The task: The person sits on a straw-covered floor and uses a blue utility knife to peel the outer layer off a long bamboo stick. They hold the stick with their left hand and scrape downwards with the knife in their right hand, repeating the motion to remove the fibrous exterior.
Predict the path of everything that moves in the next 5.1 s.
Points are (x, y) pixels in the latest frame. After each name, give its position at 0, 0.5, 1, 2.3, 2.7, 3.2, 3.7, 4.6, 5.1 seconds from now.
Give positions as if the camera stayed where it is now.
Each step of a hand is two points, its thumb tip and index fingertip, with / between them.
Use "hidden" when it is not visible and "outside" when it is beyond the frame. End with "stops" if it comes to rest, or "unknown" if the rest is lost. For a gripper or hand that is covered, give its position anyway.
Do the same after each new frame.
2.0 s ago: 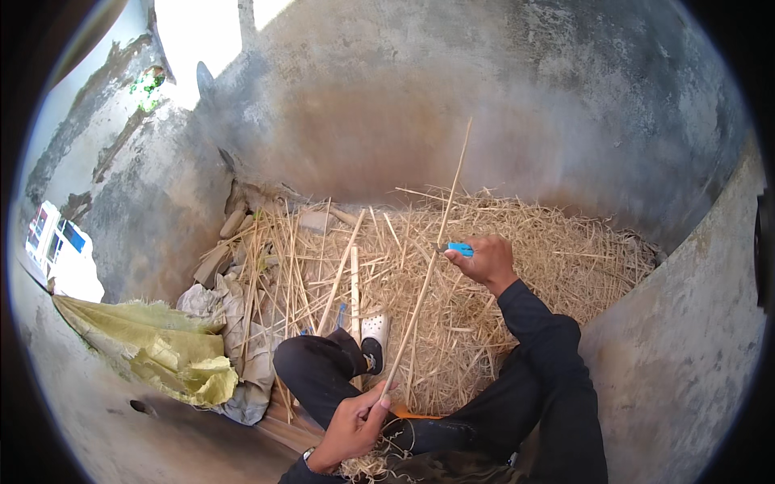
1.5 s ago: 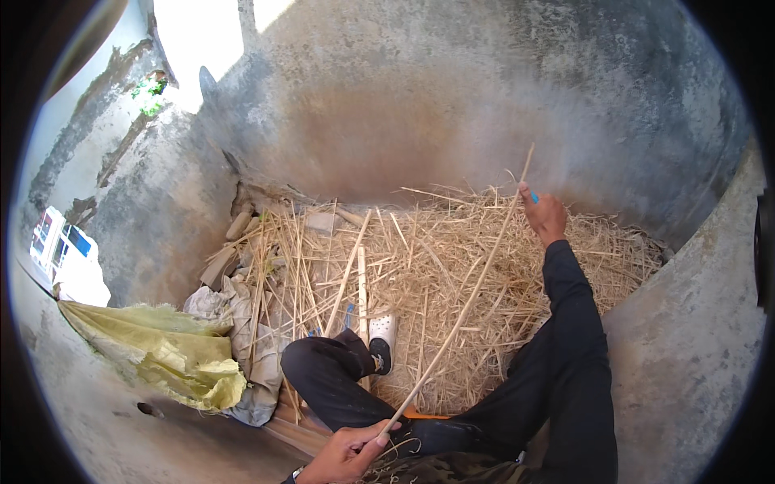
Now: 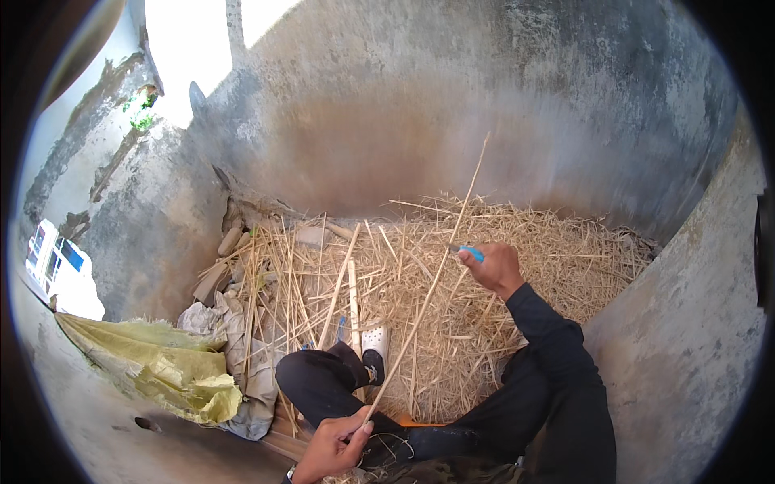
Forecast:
long flat bamboo stick: (427, 302) (445, 312) (460, 325) (484, 267) (470, 263) (455, 252) (442, 248) (443, 255) (448, 258)
blue utility knife: (471, 253) (506, 225) (558, 203) (522, 210) (508, 205) (497, 228) (475, 238) (484, 230) (494, 226)
left hand: (372, 426)/(375, 411) (373, 439)/(377, 424) (373, 443)/(378, 429) (430, 373)/(440, 371) (461, 289)/(472, 282) (445, 273)/(458, 260) (439, 269)/(447, 254) (443, 270)/(452, 268) (445, 277)/(456, 267)
right hand: (469, 236)/(491, 254) (494, 218)/(511, 242) (547, 192)/(556, 219) (506, 200)/(502, 218) (499, 198)/(492, 220) (476, 236)/(500, 250) (457, 244)/(488, 247) (469, 236)/(499, 237) (477, 230)/(507, 235)

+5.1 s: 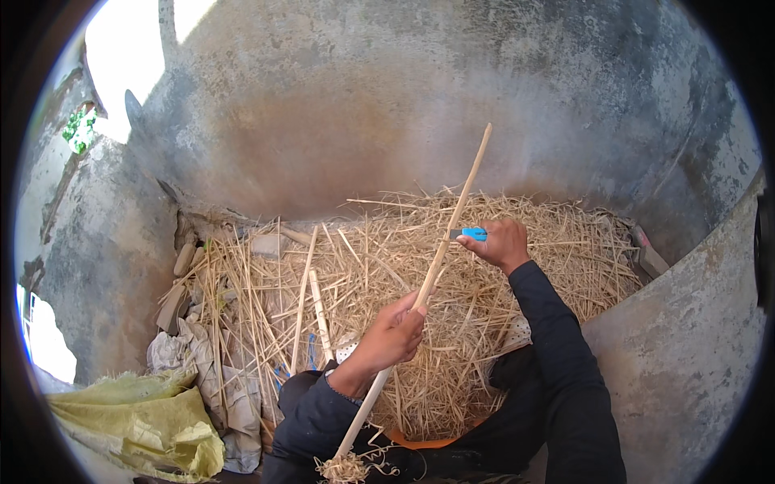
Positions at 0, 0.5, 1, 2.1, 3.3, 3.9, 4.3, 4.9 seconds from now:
long flat bamboo stick: (427, 286) (439, 288) (445, 294) (427, 290) (442, 295) (442, 305) (444, 296) (451, 296)
blue utility knife: (473, 234) (497, 218) (511, 210) (464, 257) (483, 255) (470, 286) (488, 259) (493, 256)
left hand: (427, 311)/(437, 295) (433, 325)/(442, 302) (435, 331)/(446, 309) (410, 336)/(422, 319) (418, 356)/(420, 328) (419, 363)/(422, 335) (418, 364)/(420, 337) (419, 370)/(424, 341)
right hand: (456, 241)/(488, 241) (480, 219)/(508, 230) (495, 210)/(521, 222) (443, 274)/(477, 277) (462, 269)/(494, 277) (460, 285)/(494, 290) (471, 266)/(498, 276) (484, 249)/(512, 265)

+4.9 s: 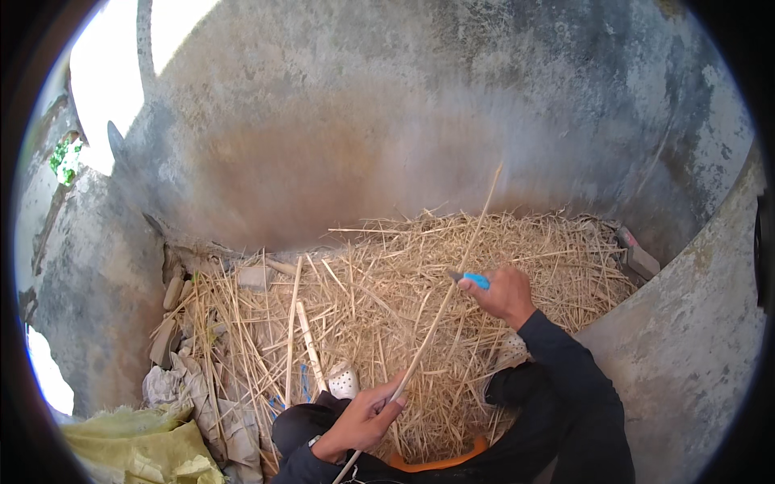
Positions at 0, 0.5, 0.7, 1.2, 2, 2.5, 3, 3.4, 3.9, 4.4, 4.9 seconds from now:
long flat bamboo stick: (435, 324) (415, 317) (425, 327) (430, 327) (436, 332) (426, 322) (427, 320) (426, 323) (439, 324) (427, 322) (423, 330)
blue utility knife: (476, 280) (462, 317) (462, 302) (454, 316) (486, 261) (459, 312) (447, 324) (474, 273) (507, 267) (450, 320) (458, 293)
left hand: (408, 399)/(411, 370) (393, 377)/(409, 356) (402, 379)/(418, 361) (405, 385)/(416, 363) (409, 400)/(417, 375) (399, 381)/(417, 363) (405, 376)/(423, 360) (409, 381)/(425, 365) (408, 398)/(422, 376) (406, 388)/(411, 356) (406, 398)/(408, 365)
right hand: (466, 274)/(496, 285) (450, 322)/(475, 318) (443, 316)/(472, 314) (442, 315)/(474, 310) (471, 271)/(498, 280) (440, 327)/(476, 322) (435, 326)/(467, 318) (459, 281)/(490, 284) (487, 269)/(512, 288) (437, 328)/(472, 320) (445, 304)/(475, 310)

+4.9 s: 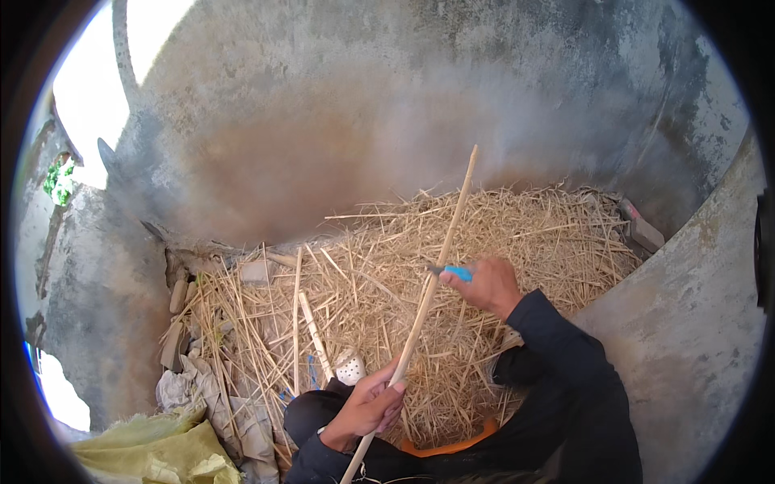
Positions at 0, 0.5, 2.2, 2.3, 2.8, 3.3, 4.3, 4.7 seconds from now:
long flat bamboo stick: (421, 315) (431, 314) (416, 319) (415, 314) (419, 328) (455, 297) (442, 294) (435, 300)
blue utility knife: (457, 273) (459, 281) (445, 299) (431, 332) (440, 321) (486, 246) (476, 256) (469, 270)
left hand: (407, 385)/(409, 351) (409, 397)/(412, 361) (396, 373)/(415, 356) (392, 373)/(412, 357) (401, 362)/(407, 385) (464, 329)/(454, 349) (433, 372)/(426, 385) (430, 370)/(424, 382)
right hand: (443, 286)/(476, 291) (449, 275)/(479, 279) (428, 318)/(460, 311) (419, 337)/(451, 324) (424, 334)/(459, 328) (471, 251)/(496, 266) (462, 265)/(491, 276) (453, 275)/(481, 288)

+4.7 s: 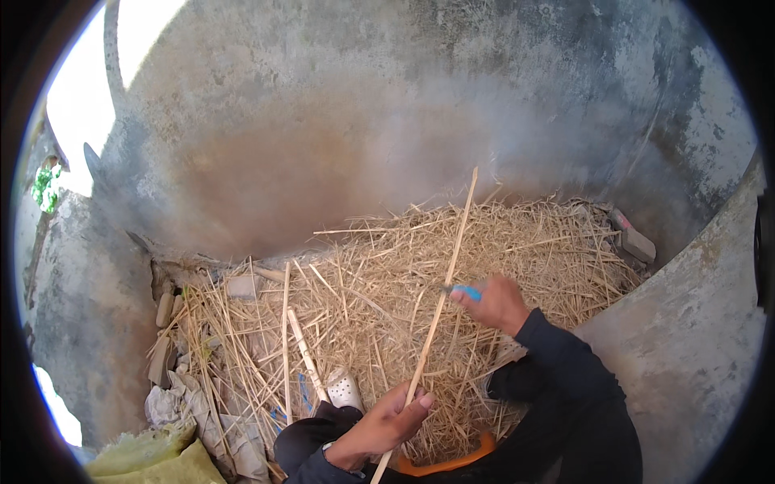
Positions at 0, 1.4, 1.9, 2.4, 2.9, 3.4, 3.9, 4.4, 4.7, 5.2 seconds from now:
long flat bamboo stick: (434, 327) (441, 321) (457, 322) (478, 342) (392, 352) (442, 320) (445, 309) (437, 321) (441, 322) (465, 336)
blue utility knife: (465, 292) (469, 283) (513, 225) (551, 219) (455, 236) (465, 310) (457, 319) (470, 292) (478, 280) (516, 233)
left hand: (431, 397)/(425, 410) (425, 425)/(407, 429) (431, 439)/(413, 443) (443, 439)/(429, 440) (378, 462)/(373, 464) (440, 366)/(436, 339) (438, 364)/(436, 335) (430, 382)/(428, 352) (435, 386)/(428, 355) (433, 446)/(428, 412)
right hand: (450, 298)/(477, 309) (458, 285)/(487, 293) (508, 220)/(531, 240) (540, 212)/(557, 233) (457, 233)/(472, 262) (450, 323)/(473, 314) (448, 319)/(473, 314) (453, 306)/(480, 302) (462, 290)/(491, 284) (505, 231)/(524, 247)

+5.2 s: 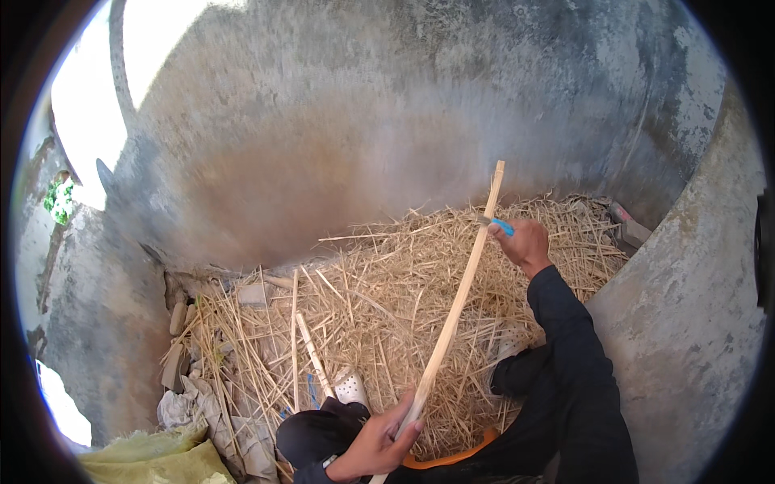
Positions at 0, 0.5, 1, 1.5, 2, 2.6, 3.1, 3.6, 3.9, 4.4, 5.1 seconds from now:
long flat bamboo stick: (452, 321) (444, 357) (390, 365) (410, 351) (408, 357) (452, 372) (402, 371) (406, 368) (407, 370) (409, 380) (408, 379)
blue utility knife: (503, 226) (511, 218) (440, 351) (432, 327) (432, 330) (491, 228) (467, 279) (426, 378) (428, 376) (436, 333) (430, 361)
left hand: (422, 426)/(419, 394) (404, 483)/(397, 456) (399, 441)/(384, 408) (413, 437)/(402, 406) (417, 450)/(404, 418) (437, 479)/(424, 447) (409, 452)/(395, 421) (414, 445)/(399, 413) (416, 450)/(400, 415) (418, 458)/(401, 425) (411, 457)/(395, 428)
right hand: (490, 224)/(514, 240) (501, 216)/(526, 233) (428, 370)/(454, 352) (418, 339)/(449, 332) (419, 346)/(446, 336) (478, 222)/(497, 242) (446, 280)/(468, 292) (415, 397)/(440, 368) (417, 389)/(444, 363) (419, 353)/(448, 338) (417, 380)/(449, 358)

